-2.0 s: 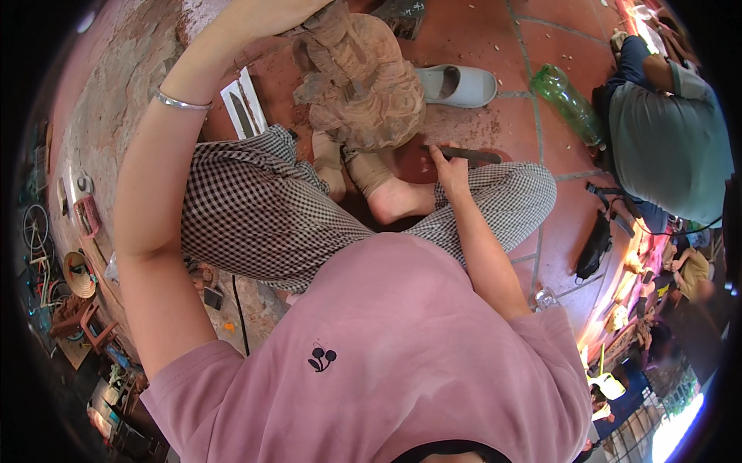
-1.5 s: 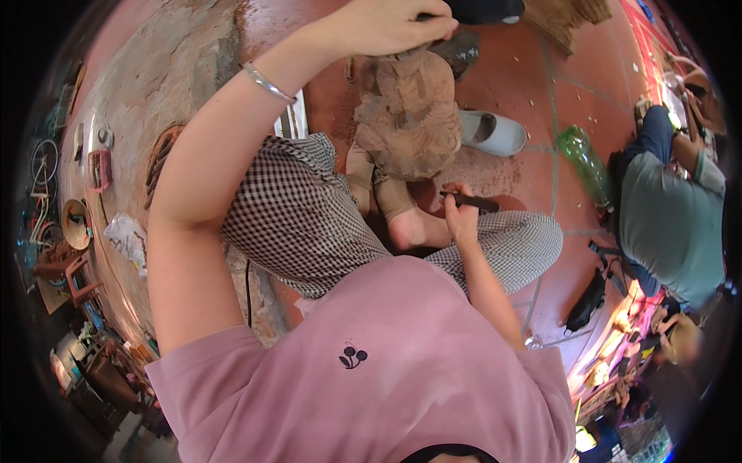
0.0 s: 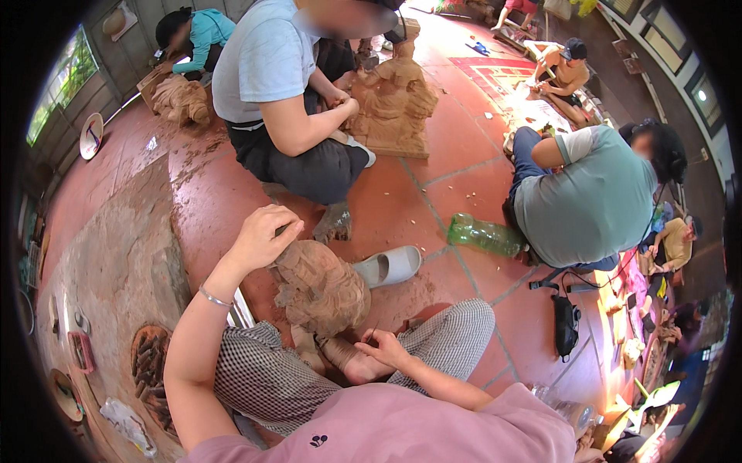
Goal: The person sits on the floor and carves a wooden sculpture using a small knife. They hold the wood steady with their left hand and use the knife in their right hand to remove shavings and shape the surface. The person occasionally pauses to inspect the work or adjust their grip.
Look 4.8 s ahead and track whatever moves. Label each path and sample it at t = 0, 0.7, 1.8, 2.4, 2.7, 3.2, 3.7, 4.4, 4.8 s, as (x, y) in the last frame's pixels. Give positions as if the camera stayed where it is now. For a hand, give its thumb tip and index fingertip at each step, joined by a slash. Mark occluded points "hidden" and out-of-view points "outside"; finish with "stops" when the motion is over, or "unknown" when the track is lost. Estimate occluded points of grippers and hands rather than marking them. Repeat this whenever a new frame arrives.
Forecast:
dark flat carving knife: hidden (385, 320) (388, 282) (371, 273) (370, 263) (378, 254) (379, 259) (370, 260) (362, 262)
carved wooden figure: (319, 286) (319, 284) (306, 285) stops
left hand: (300, 226)/(296, 227) (300, 224)/(294, 226) (305, 223)/(299, 221) (305, 218)/(296, 217) (306, 213)/(296, 212) stops
right hand: (359, 342)/(362, 340) (387, 311)/(372, 300) (362, 293)/(366, 285) (359, 294)/(357, 284) (357, 286)/(359, 278) (361, 275)/(359, 272) (360, 287)/(361, 280) (357, 287)/(351, 276) (364, 278)/(355, 273)

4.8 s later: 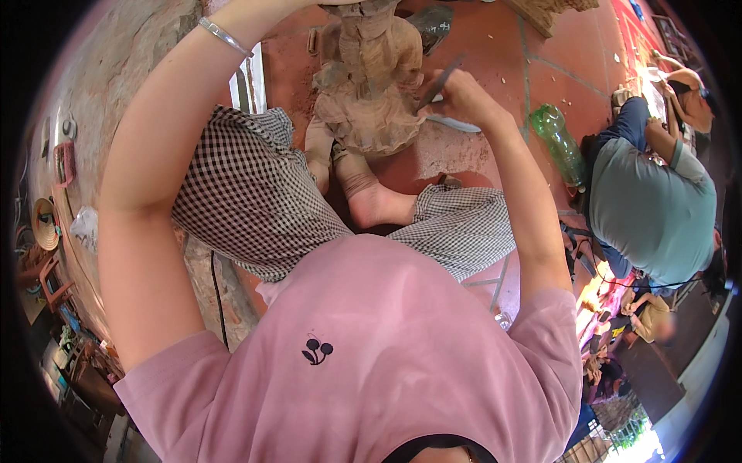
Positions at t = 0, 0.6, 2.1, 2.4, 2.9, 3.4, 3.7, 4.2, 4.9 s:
dark flat carving knife: (438, 84) (437, 64) (458, 138) (423, 162) (425, 154) (425, 148) (429, 155) (420, 154) (406, 141)
carved wooden figure: (369, 79) (368, 77) (368, 77) (369, 78) (366, 79) (367, 78) (365, 77) (375, 71) (388, 79)
right hand: (431, 103)/(423, 92) (420, 96)/(414, 79) (424, 118)/(435, 117) (401, 126)/(409, 120) (410, 121)/(413, 116) (399, 122)/(409, 119) (404, 123)/(410, 120) (404, 126)/(408, 124) (397, 129)/(401, 122)

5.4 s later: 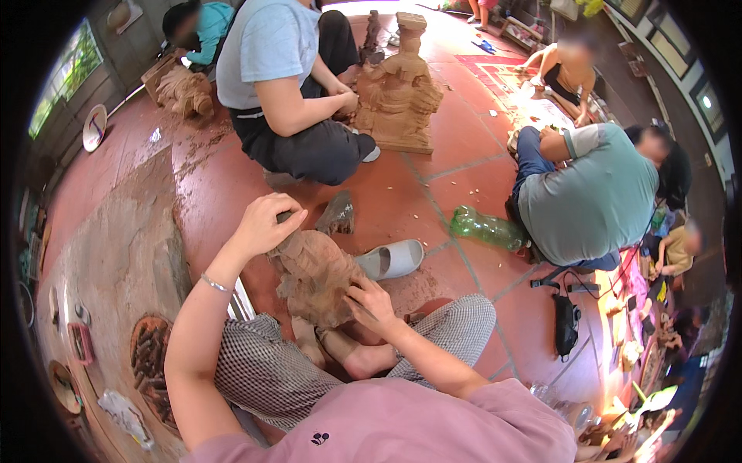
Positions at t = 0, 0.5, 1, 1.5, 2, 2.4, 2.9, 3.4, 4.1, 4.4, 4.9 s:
dark flat carving knife: (362, 306) (366, 303) (367, 299) (370, 302) (357, 295) (359, 298) (356, 294) (348, 297) (354, 300) (380, 293) (380, 304)
right hand: (350, 298)/(351, 293) (353, 297)/(355, 292) (355, 295)/(356, 291) (351, 296)/(356, 292) (348, 294)/(351, 290) (345, 295)/(348, 290) (348, 293)/(350, 288) (345, 296)/(346, 290) (348, 298)/(348, 291) (368, 287)/(369, 283) (352, 298)/(357, 293)

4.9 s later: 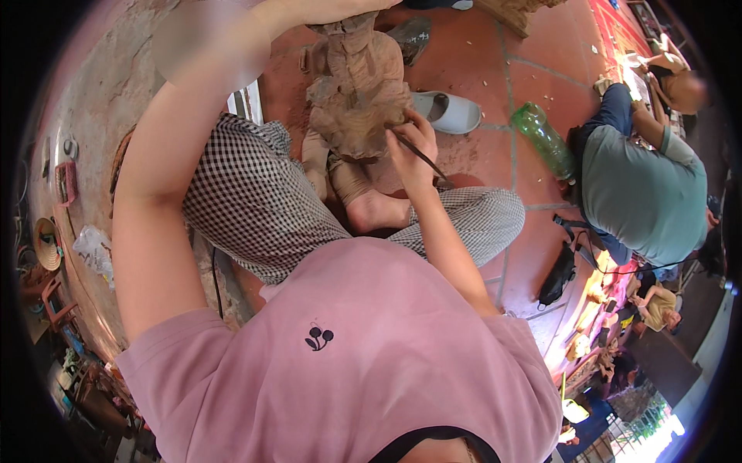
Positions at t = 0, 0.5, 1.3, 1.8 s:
dark flat carving knife: (419, 154) (405, 130) (400, 123) (420, 128)
right hand: (390, 135)/(398, 131) (388, 125)/(394, 119) (389, 122)/(395, 116) (393, 125)/(401, 120)

